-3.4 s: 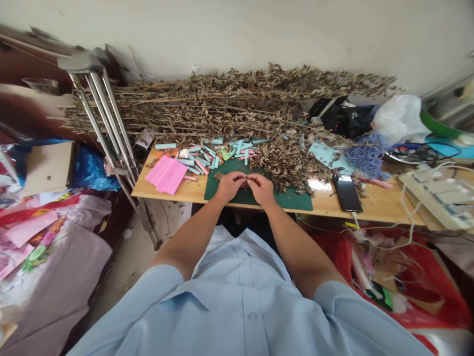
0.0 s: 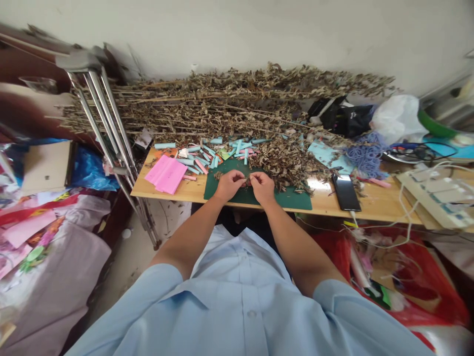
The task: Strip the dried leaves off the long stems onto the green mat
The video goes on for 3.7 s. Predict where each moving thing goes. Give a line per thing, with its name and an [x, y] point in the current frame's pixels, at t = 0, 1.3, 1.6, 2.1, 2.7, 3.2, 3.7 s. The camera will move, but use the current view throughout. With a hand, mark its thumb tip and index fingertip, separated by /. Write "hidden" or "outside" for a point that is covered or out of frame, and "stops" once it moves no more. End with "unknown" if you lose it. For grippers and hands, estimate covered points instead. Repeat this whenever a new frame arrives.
right hand: [251, 176]/[250, 176] [252, 177]/[251, 176] [252, 177]/[251, 176] [251, 178]/[251, 177] [254, 176]/[253, 175] [247, 189]/[246, 189] [250, 185]/[246, 179]

